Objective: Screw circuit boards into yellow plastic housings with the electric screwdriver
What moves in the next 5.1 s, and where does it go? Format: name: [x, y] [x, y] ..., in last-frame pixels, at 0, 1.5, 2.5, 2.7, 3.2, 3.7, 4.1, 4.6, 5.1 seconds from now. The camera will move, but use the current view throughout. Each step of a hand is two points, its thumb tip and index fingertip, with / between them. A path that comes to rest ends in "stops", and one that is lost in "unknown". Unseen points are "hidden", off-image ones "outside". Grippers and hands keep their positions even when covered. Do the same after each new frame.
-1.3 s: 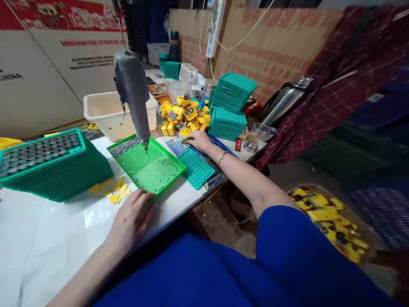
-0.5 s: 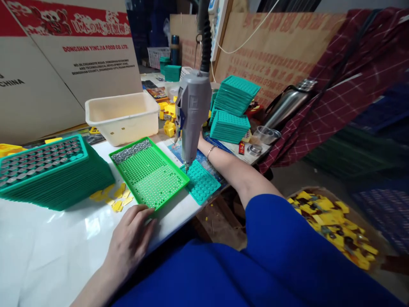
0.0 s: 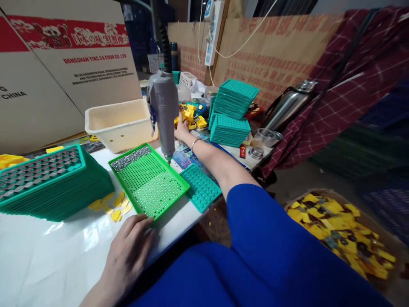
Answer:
empty teal battery tray: [201, 187] [200, 193] [205, 147] [200, 145] [195, 149] [209, 168] stops
left hand: [149, 231]/[155, 223] [143, 232]/[148, 233] [148, 233]/[153, 231] [146, 233]/[152, 231] [147, 233]/[152, 231] [150, 232]/[154, 231] [152, 235]/[159, 233] outside outside
right hand: [168, 131]/[174, 118] [202, 182]/[196, 173] [179, 145]/[177, 147] [182, 128]/[178, 126] [197, 163]/[192, 155] [206, 165]/[207, 166] [215, 169]/[217, 169] [140, 231]/[135, 227] [108, 253]/[113, 244]

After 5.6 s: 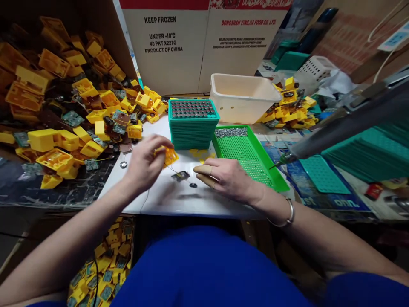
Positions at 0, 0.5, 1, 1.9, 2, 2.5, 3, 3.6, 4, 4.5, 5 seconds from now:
yellow housing with wired circuit board: [167, 156] [158, 173] [166, 187] [198, 188] [199, 190] [197, 185] [204, 192] [199, 177] [202, 180] [200, 179] [206, 187]
left hand: [163, 149]/[174, 151] [150, 178]/[163, 161] [167, 195]/[171, 176] [207, 200]/[200, 182] [209, 204]/[202, 183] [209, 191]/[200, 176] [213, 197]/[205, 185] [206, 178]/[198, 170] [207, 183]/[200, 173] [209, 182]/[200, 171] [204, 185]/[210, 177]
right hand: [198, 175]/[195, 174] [184, 193]/[188, 193] [192, 187]/[195, 187] [206, 194]/[201, 191] [207, 197]/[202, 196] [215, 181]/[207, 176] [221, 180]/[209, 170] [214, 199]/[204, 188] [209, 203]/[202, 201] [214, 206]/[202, 207] [209, 182]/[204, 179]

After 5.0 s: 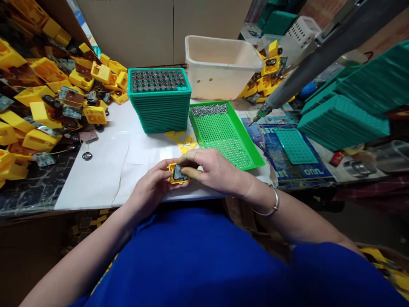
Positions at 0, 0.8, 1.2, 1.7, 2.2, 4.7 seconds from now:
grey electric screwdriver: [320, 53] [320, 53] [320, 53] [291, 45] [287, 50] [373, 28]
yellow housing with wired circuit board: [179, 173] [182, 172] [194, 168] [194, 167] [194, 167] [166, 162]
left hand: [175, 172]/[183, 162] [182, 170]/[187, 162] [195, 167]/[197, 158] [193, 165]/[196, 158] [194, 165]/[197, 158] [174, 155]/[173, 156]
right hand: [182, 168]/[176, 165] [269, 128]/[258, 117] [255, 80]/[247, 86] [241, 70]/[240, 65] [241, 73]/[237, 73] [210, 119]/[201, 106]

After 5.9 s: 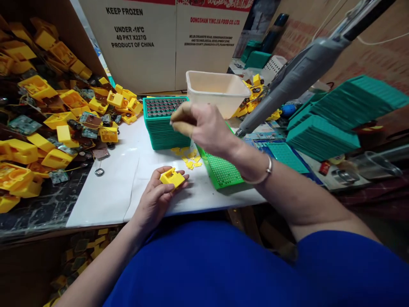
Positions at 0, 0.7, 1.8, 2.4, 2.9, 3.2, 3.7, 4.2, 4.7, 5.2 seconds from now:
yellow housing with wired circuit board: [172, 178] [174, 180] [175, 182] [168, 178] [173, 181] [170, 187] [168, 185] [180, 182] [180, 183] [188, 181]
flat yellow battery cover: hidden hidden hidden hidden hidden hidden hidden [191, 171] [187, 179] [189, 178]
right hand: [173, 127]/[168, 127] [177, 181]/[179, 178] [175, 108]/[171, 113] [169, 170]/[169, 173] [173, 175]/[176, 170] [183, 151]/[181, 153] [178, 152]/[173, 152] [192, 173]/[188, 167] [194, 184]/[188, 184] [189, 183]/[187, 172]

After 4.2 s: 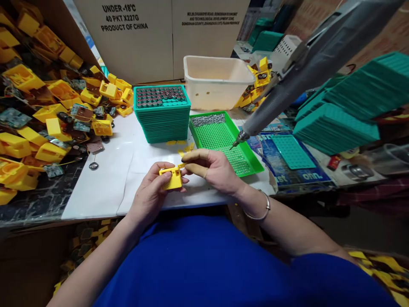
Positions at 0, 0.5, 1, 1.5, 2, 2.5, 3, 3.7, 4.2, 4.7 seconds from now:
grey electric screwdriver: [307, 70] [307, 70] [307, 70] [307, 70] [291, 60] [257, 77] [254, 77] [294, 60] [299, 88] [305, 122]
yellow housing with wired circuit board: [171, 177] [171, 178] [180, 176] [187, 181] [193, 177] [193, 176] [193, 174] [191, 171] [192, 173] [147, 207]
flat yellow battery cover: [183, 165] [179, 174] [181, 173] hidden hidden hidden hidden hidden hidden hidden
left hand: [174, 172]/[173, 168] [176, 174]/[178, 170] [185, 186]/[187, 171] [190, 190]/[196, 179] [207, 171]/[200, 172] [205, 171]/[200, 172] [200, 168]/[198, 168] [194, 168]/[194, 162] [195, 168]/[196, 164] [159, 190]/[162, 195]
right hand: [183, 168]/[180, 161] [186, 179]/[180, 179] [181, 178]/[180, 166] [185, 184]/[189, 172] [246, 93]/[242, 95] [220, 100]/[216, 108] [214, 102]/[212, 108] [232, 98]/[223, 107] unknown

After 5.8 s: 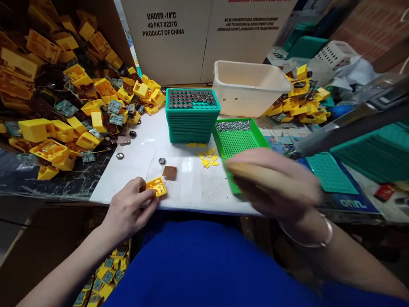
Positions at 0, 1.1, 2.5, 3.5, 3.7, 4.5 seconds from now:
yellow housing with wired circuit board: [156, 188] [168, 183] [184, 176] [188, 172] [187, 173] [190, 177]
left hand: [158, 198]/[155, 202] [170, 193]/[169, 172] [196, 182]/[190, 168] [199, 181]/[191, 165] [201, 181]/[192, 165] [204, 183]/[197, 170]
right hand: [230, 173]/[220, 165] [200, 182]/[195, 178] [207, 169]/[198, 160] [203, 176]/[193, 160] [199, 180]/[185, 167] [198, 179]/[186, 163]

